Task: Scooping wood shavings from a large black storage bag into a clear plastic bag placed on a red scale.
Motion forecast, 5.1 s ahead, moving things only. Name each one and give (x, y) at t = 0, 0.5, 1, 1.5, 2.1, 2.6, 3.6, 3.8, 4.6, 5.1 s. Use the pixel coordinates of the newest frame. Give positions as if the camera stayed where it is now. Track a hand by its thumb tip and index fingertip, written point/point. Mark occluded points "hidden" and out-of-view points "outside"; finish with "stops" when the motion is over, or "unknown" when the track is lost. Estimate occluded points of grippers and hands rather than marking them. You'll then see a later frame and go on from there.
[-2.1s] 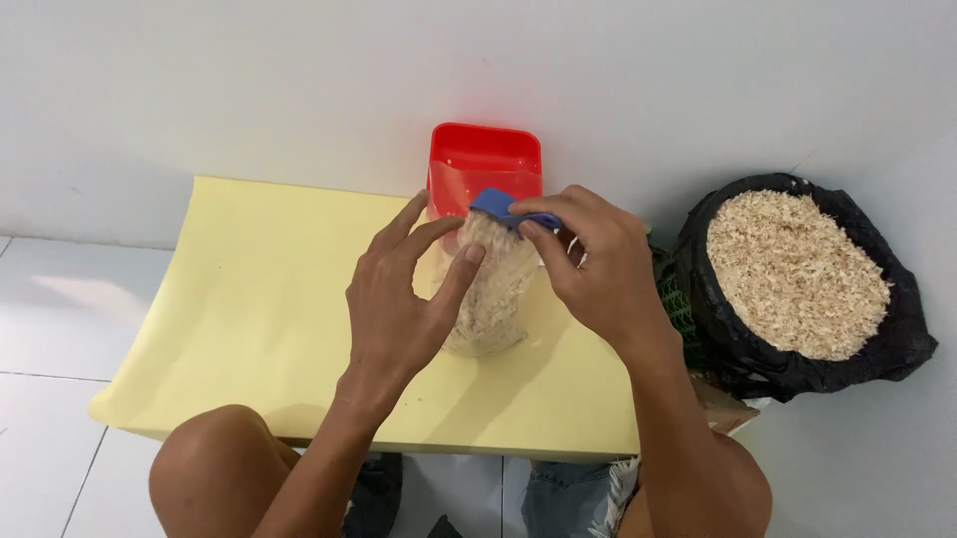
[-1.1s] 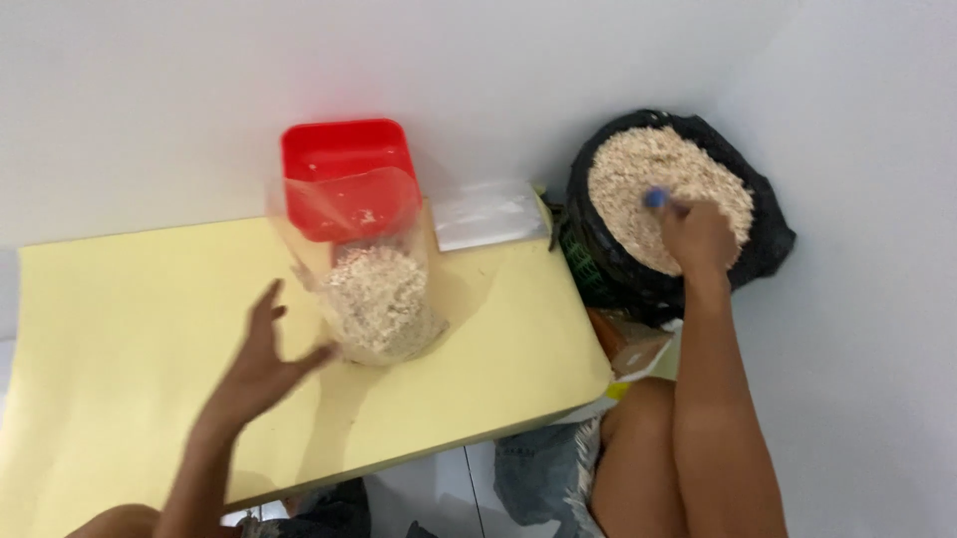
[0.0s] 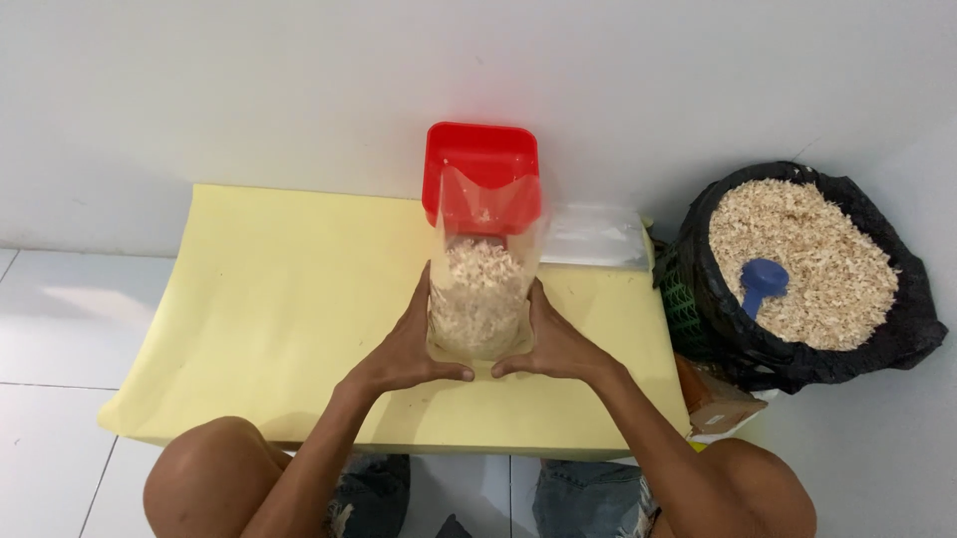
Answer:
blue plastic scoop: (761, 284) (761, 284) (761, 284) (761, 284) (761, 284) (761, 284) (766, 269) (823, 224) (776, 244) (764, 250)
clear plastic bag of wood shavings: (481, 278) (483, 258) (480, 286) (479, 278) (474, 276) stops
left hand: (490, 382)/(441, 255) (486, 358)/(444, 256) (485, 367)/(461, 272) (480, 379)/(442, 271) (487, 370)/(430, 256) (431, 353)/(398, 247) (723, 372)/(739, 283) (716, 375)/(729, 281) (690, 369)/(721, 278) (686, 370)/(718, 279)
right hand: (485, 381)/(515, 268) (479, 362)/(509, 262) (478, 371)/(493, 272) (484, 371)/(512, 261) (483, 371)/(507, 270) (635, 262)/(635, 251) (750, 286)/(756, 279) (813, 237)/(815, 234) (782, 264)/(775, 254) (753, 280)/(753, 263)

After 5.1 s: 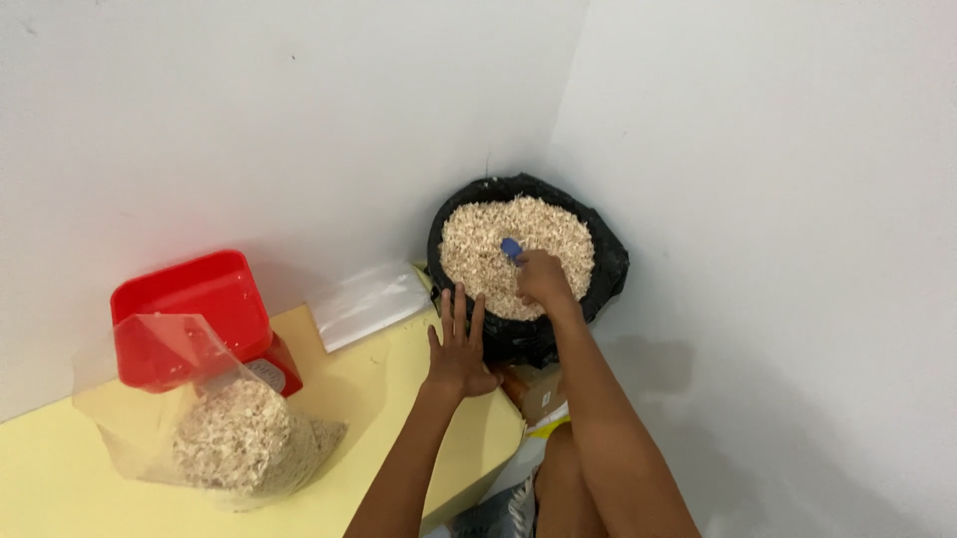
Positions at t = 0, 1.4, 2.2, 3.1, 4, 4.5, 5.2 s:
blue plastic scoop: (513, 250) (526, 269) (518, 264) (518, 247) (319, 242) (169, 366) (142, 394)
left hand: (501, 379)/(482, 294) (539, 307)/(518, 252) (528, 293)/(504, 239) (503, 297)/(494, 239) (110, 401)/(102, 375) (97, 416)/(112, 382) (97, 413)/(76, 382)
right hand: (520, 275)/(517, 260) (534, 263)/(524, 261) (538, 265)/(522, 250) (540, 257)/(542, 234) (380, 243)/(358, 227) (232, 336)/(206, 320) (200, 359)/(185, 349)

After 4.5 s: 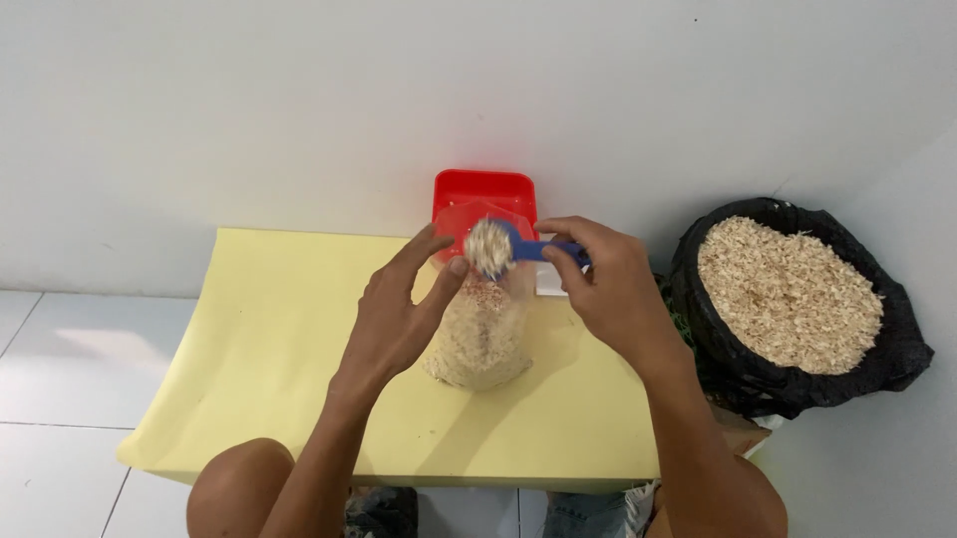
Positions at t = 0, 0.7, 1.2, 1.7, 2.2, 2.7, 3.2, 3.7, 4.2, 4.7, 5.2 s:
blue plastic scoop: (516, 248) (507, 260) (793, 250) (804, 278) (767, 300) (770, 296) (762, 293) (775, 295) (773, 296) (777, 293) (774, 248)
left hand: (471, 261)/(455, 240) (474, 258)/(437, 228) (641, 412)/(664, 361) (727, 396)/(739, 325) (696, 391)/(732, 316) (702, 393)/(729, 316) (778, 364)/(755, 290) (781, 355)/(788, 287) (780, 347)/(767, 286) (775, 342)/(789, 269) (733, 348)/(761, 300)
right hand: (549, 246)/(534, 224) (533, 253)/(529, 240) (854, 236)/(830, 238) (840, 272)/(818, 267) (808, 292)/(783, 291) (832, 307)/(808, 303) (820, 301)/(799, 297) (819, 296)/(795, 291) (839, 299)/(803, 291) (841, 298)/(808, 294) (834, 269)/(818, 259)

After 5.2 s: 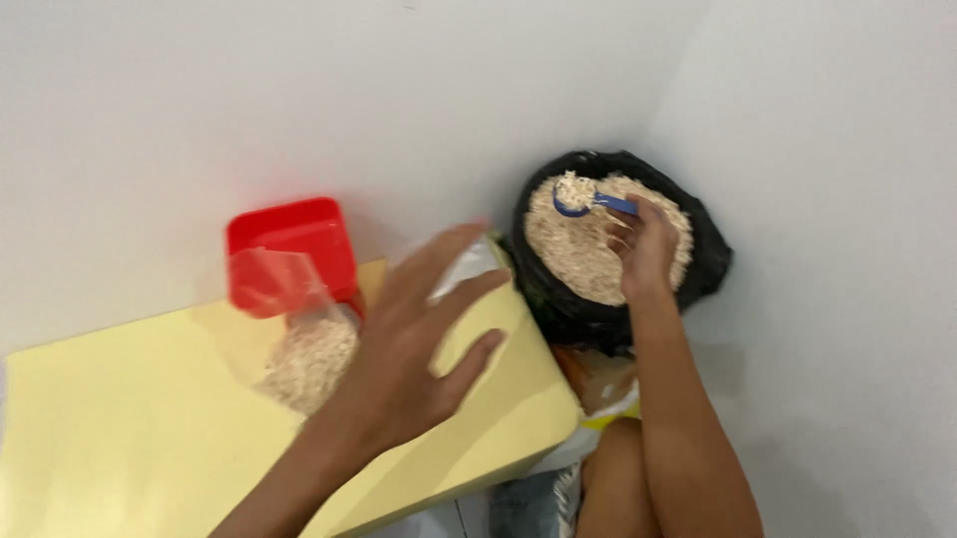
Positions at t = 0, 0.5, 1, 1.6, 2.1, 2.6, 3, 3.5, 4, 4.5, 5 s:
blue plastic scoop: (591, 199) (423, 188) (276, 296) (276, 329) (252, 320) (605, 169) (591, 243) (608, 240) (593, 246) (590, 243) (602, 242)
left hand: (501, 330)/(506, 277) (237, 326)/(235, 280) (191, 359)/(222, 326) (191, 343)/(213, 343) (191, 339)/(217, 331) (284, 401)/(301, 376) (552, 347)/(563, 312) (565, 358)/(578, 284) (604, 307)/(559, 264) (606, 287)/(576, 241) (609, 284)/(584, 227)
right hand: (640, 203)/(627, 198) (486, 175)/(468, 176) (302, 255)/(292, 253) (265, 315)/(277, 317) (261, 305)/(250, 305) (649, 160)/(631, 156) (615, 215)/(607, 235) (626, 221)/(616, 236) (625, 229)/(607, 241) (629, 228)/(607, 234) (646, 231)/(620, 232)

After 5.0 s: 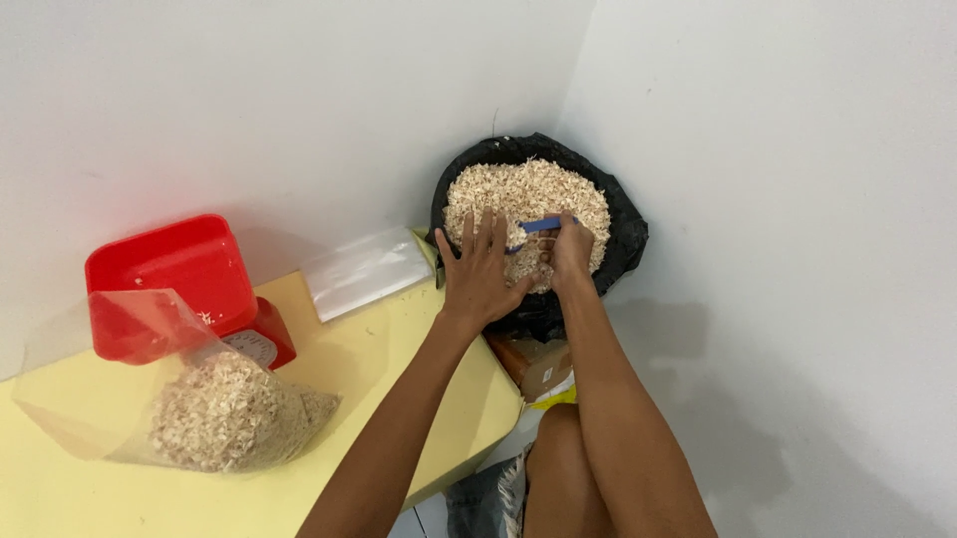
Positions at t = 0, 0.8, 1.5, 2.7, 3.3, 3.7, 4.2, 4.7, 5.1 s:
blue plastic scoop: (526, 230) (527, 219) (451, 190) (67, 375) (508, 171) (533, 211) (523, 231) (523, 227) (534, 226)
left hand: (535, 274)/(504, 219) (537, 284)/(515, 226) (276, 311)/(253, 251) (38, 415)/(37, 369) (399, 483)/(342, 365) (513, 329)/(484, 259) (522, 323)/(483, 255) (534, 282)/(492, 234) (549, 275)/(534, 217)
right hand: (567, 215)/(543, 218) (571, 208)/(547, 210) (510, 177)/(488, 181) (67, 358)/(63, 351) (533, 150)/(529, 153) (549, 202)/(542, 209) (543, 209)/(531, 219) (568, 219)/(546, 223) (566, 219)/(543, 223)

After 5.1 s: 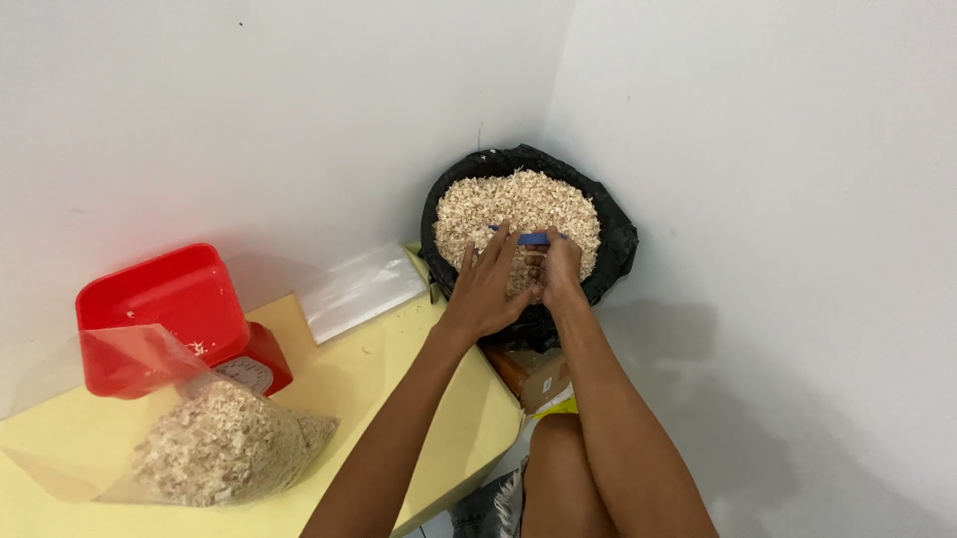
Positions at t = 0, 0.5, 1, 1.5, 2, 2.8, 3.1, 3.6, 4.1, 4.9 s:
blue plastic scoop: (523, 239) (509, 242) (514, 242) (513, 238) (484, 201) (100, 414) (83, 462) (107, 465) (77, 394) (489, 244)
left hand: (540, 288)/(522, 231) (511, 273)/(509, 222) (530, 297)/(510, 242) (499, 276)/(505, 231) (298, 419)/(302, 374) (7, 486)/(49, 436) outside/(25, 426) (4, 478)/(26, 425) (33, 470)/outside (502, 388)/(496, 319)
right hand: (555, 230)/(532, 235) (546, 229)/(525, 234) (548, 228)/(530, 234) (550, 226)/(535, 228) (536, 199)/(525, 198) (92, 393)/(92, 393) (50, 443)/(54, 445) (93, 444)/(113, 460) (102, 343)/(99, 343) (510, 215)/(507, 226)

